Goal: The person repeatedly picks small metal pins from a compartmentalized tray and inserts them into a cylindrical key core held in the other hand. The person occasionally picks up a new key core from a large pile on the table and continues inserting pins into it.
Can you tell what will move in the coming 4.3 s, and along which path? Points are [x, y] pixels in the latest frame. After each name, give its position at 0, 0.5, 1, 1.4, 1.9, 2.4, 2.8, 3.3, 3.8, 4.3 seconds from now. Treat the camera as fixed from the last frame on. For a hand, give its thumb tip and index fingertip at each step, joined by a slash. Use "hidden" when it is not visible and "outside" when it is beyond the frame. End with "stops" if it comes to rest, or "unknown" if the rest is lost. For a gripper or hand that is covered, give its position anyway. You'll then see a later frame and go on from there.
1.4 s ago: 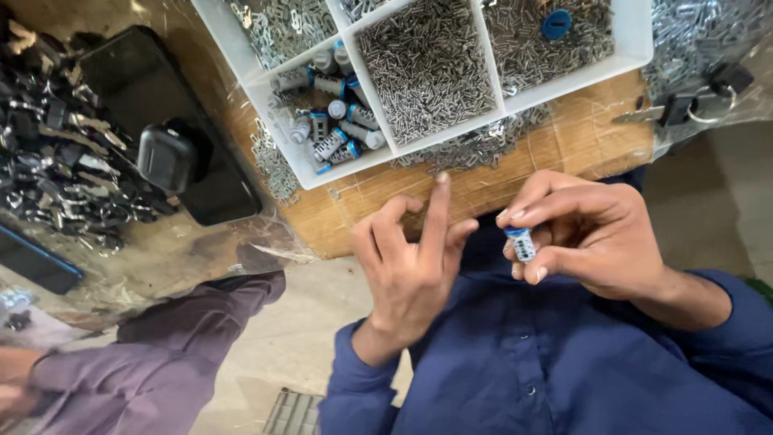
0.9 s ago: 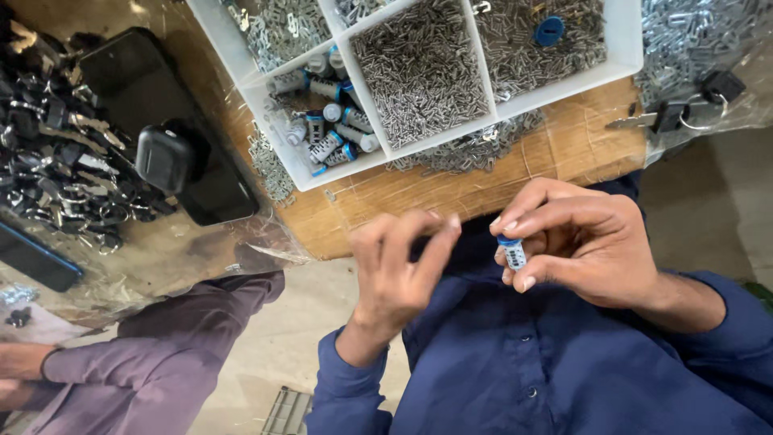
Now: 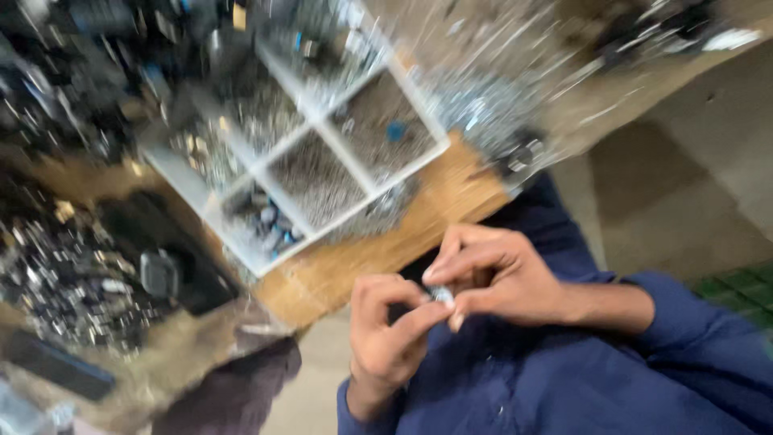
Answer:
silver key core with blue cap: [441, 294] [414, 302] [383, 312] [379, 326] [429, 322] [615, 197] [385, 280] [378, 310] hidden hidden
black-headed keys on a ring: [518, 155] [518, 155] [518, 155] [518, 155] [518, 155] [502, 186] [323, 323] [350, 353] hidden hidden
left hand: [436, 315]/[441, 305] [459, 341]/[455, 330] [341, 359]/[331, 363] [328, 379]/[312, 391] [418, 352]/[417, 346] [487, 210]/[483, 192] [319, 319]/[307, 319] [351, 353]/[343, 340] [196, 234]/[171, 218] [291, 232]/[268, 215]
right hand: [455, 317]/[437, 287] [457, 334]/[438, 297] [398, 336]/[375, 302] [398, 349]/[368, 315] [445, 346]/[427, 323] [617, 200]/[612, 190] [398, 279]/[385, 268] [399, 302]/[386, 291] [380, 258]/[360, 233] [376, 248]/[361, 230]

